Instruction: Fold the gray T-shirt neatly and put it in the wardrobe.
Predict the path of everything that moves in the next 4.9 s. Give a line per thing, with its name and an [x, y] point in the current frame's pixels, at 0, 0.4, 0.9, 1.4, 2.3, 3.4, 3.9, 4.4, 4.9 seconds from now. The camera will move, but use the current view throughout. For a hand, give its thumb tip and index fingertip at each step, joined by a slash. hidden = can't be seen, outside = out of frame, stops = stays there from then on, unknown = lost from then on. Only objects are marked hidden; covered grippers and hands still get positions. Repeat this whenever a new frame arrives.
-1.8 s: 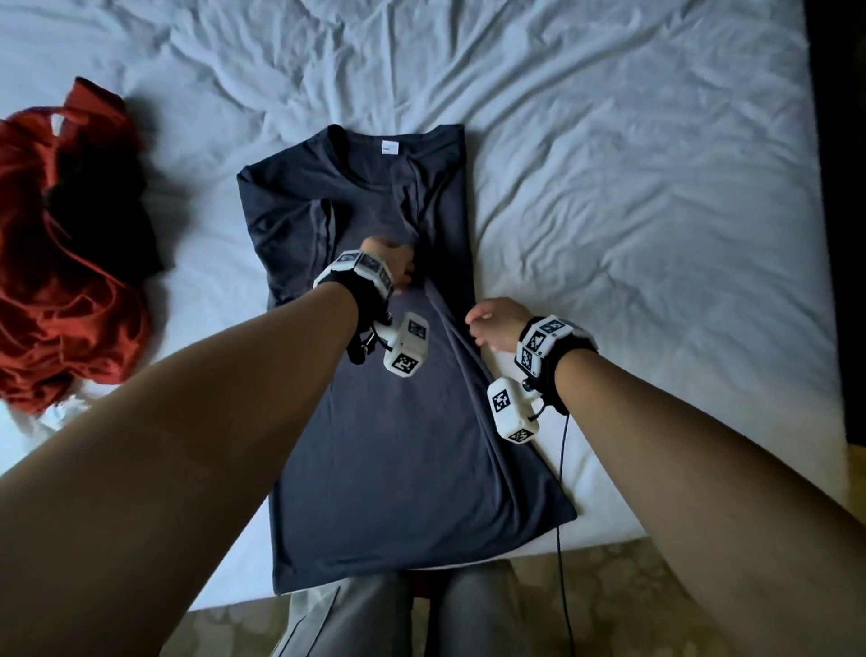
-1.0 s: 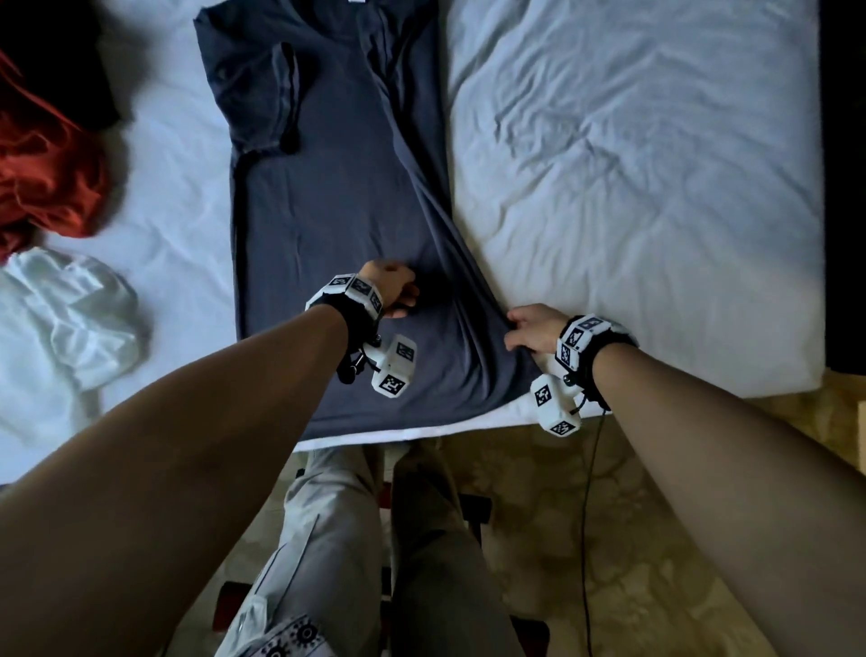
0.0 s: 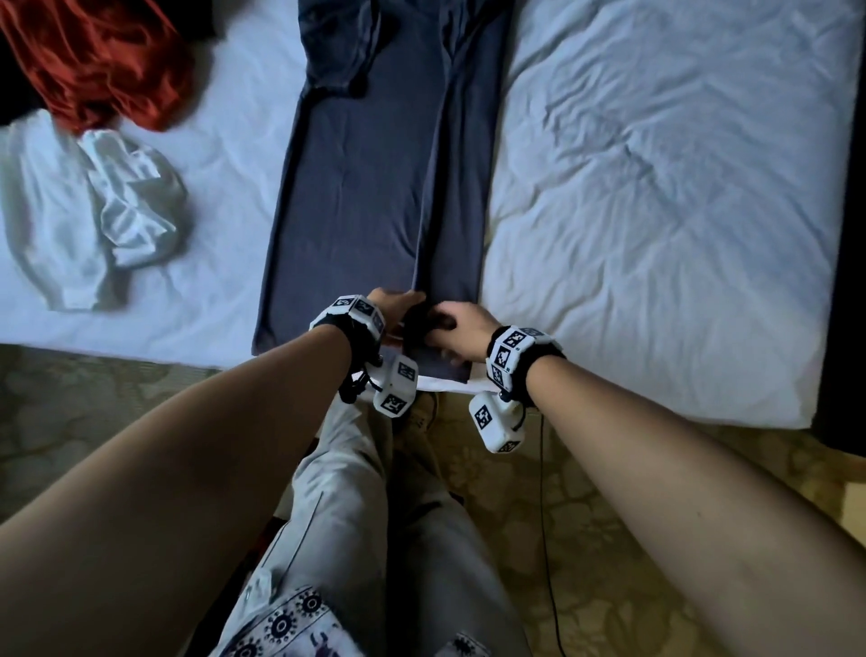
gray T-shirt: [386, 163] [388, 165] [390, 162] [395, 149] [378, 147] [369, 144] [389, 147] [412, 149] [414, 141]
left hand: [426, 296]/[419, 314] [404, 357]/[408, 348] [412, 343]/[394, 349] [388, 201]/[391, 209] [318, 9]/[304, 25] outside outside outside outside
right hand: [428, 340]/[427, 321] [451, 360]/[464, 349] [473, 348]/[479, 353] [467, 218]/[462, 223] [370, 45]/[372, 26] [372, 41]/[373, 31] outside [432, 8]/[432, 49] [443, 21]/[451, 24]

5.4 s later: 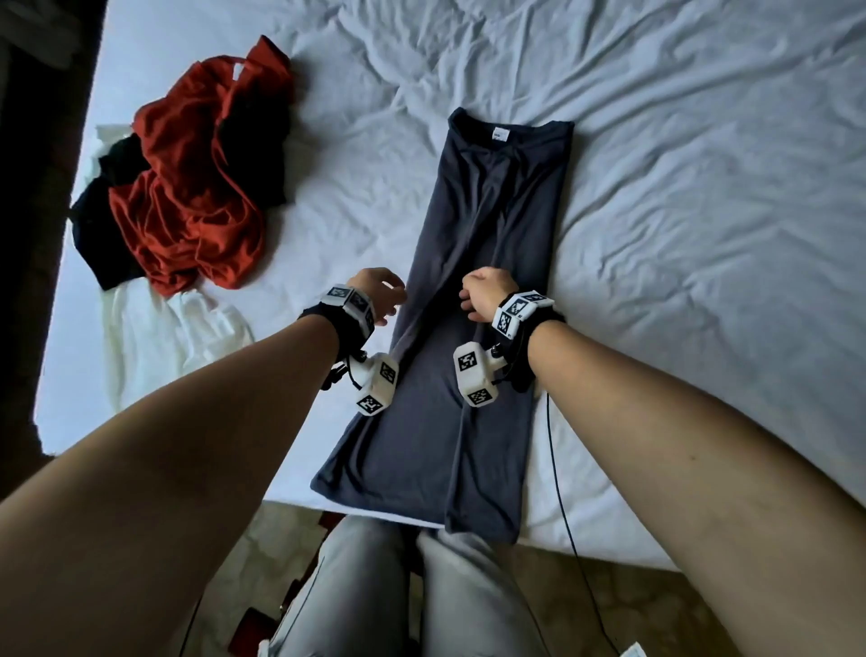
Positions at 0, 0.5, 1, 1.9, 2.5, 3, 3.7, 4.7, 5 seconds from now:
gray T-shirt: [453, 325] [461, 319] [457, 335] [467, 345] [466, 348] [469, 339] [481, 347] [483, 299] [481, 293]
left hand: [400, 296]/[407, 294] [375, 420]/[356, 406] [368, 455]/[371, 449] [389, 490]/[387, 486] [408, 500]/[396, 499] [409, 514]/[400, 504] [448, 399]/[452, 408] [505, 165]/[501, 146] [509, 160]/[514, 152]
right hand: [467, 281]/[461, 289] [428, 371]/[421, 377] [399, 429]/[393, 437] [429, 521]/[432, 504] [469, 492]/[485, 479] [485, 527]/[501, 515] [528, 406]/[526, 413] [534, 170]/[527, 150] [515, 161]/[504, 141]

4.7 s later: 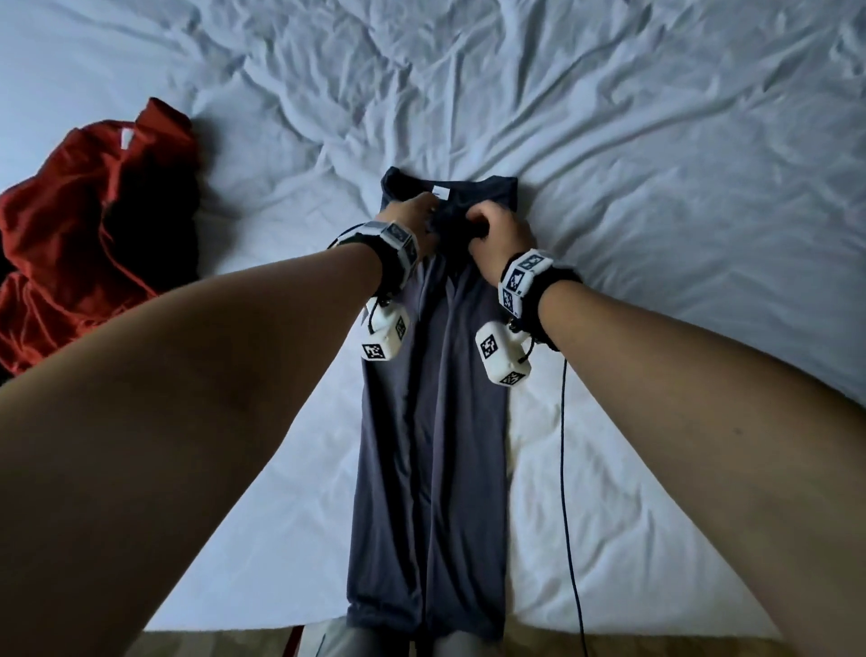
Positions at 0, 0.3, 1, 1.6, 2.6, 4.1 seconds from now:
gray T-shirt: [438, 386] [436, 376] [436, 373] [418, 386] [429, 416] [428, 514]
left hand: [447, 237]/[441, 212] [452, 226]/[456, 214] [439, 205]/[434, 196] [378, 335]/[367, 340] [374, 531]/[370, 533] [369, 653]/[390, 607]
right hand: [479, 239]/[470, 215] [458, 225]/[444, 202] [463, 202]/[460, 187] [421, 355]/[427, 362] [424, 548]/[426, 552] outside/[458, 605]

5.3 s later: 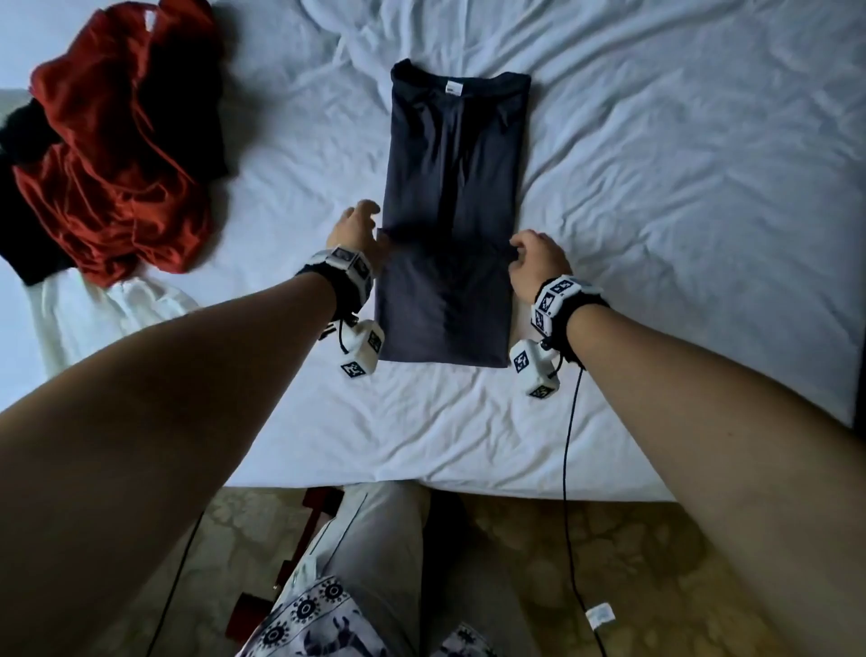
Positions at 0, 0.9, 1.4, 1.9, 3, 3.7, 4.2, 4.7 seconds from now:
gray T-shirt: [449, 224] [449, 244] [448, 329] [451, 296] [452, 220] [477, 215] outside hidden
left hand: [386, 234]/[378, 214] [372, 359]/[373, 350] [361, 404]/[374, 403] [369, 352]/[370, 333] [411, 181]/[388, 209] [417, 169]/[416, 175] outside unknown
right hand: [518, 263]/[510, 246] [514, 369]/[517, 356] [530, 422]/[517, 405] [532, 373]/[532, 342] [515, 205]/[516, 220] [534, 215]/[536, 203] outside unknown

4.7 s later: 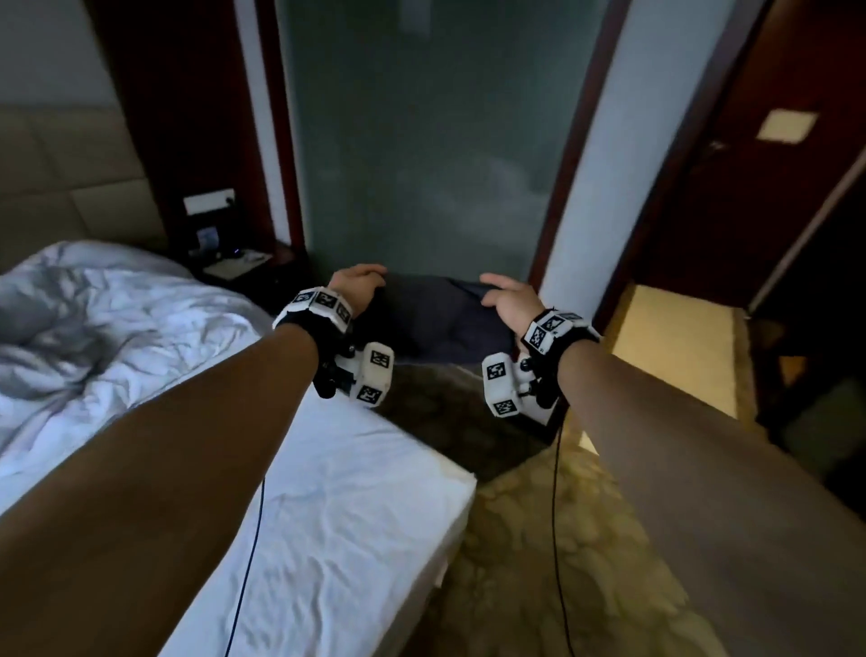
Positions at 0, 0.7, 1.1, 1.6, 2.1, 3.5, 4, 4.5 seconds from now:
gray T-shirt: [436, 320] [725, 183] [832, 149] outside outside outside outside outside
left hand: [381, 282]/[390, 273] [676, 151]/[685, 138] [785, 121]/[800, 107] outside outside outside outside outside
right hand: [481, 303]/[473, 279] [800, 170]/[805, 142] outside outside outside outside outside outside

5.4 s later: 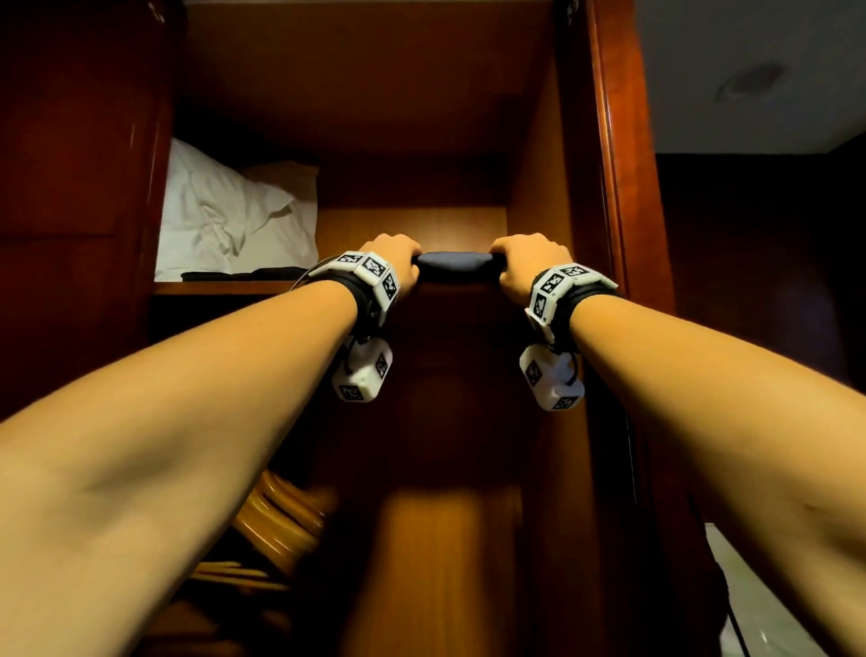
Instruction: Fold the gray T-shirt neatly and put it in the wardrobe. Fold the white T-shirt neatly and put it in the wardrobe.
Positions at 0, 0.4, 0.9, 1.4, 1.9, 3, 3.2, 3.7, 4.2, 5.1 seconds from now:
left hand: [408, 267]/[414, 271] [418, 275]/[411, 284] [430, 279]/[413, 294] [495, 293]/[499, 302] outside unknown
right hand: [508, 268]/[493, 265] [503, 270]/[483, 274] [490, 270]/[482, 280] [534, 281]/[536, 286] outside unknown

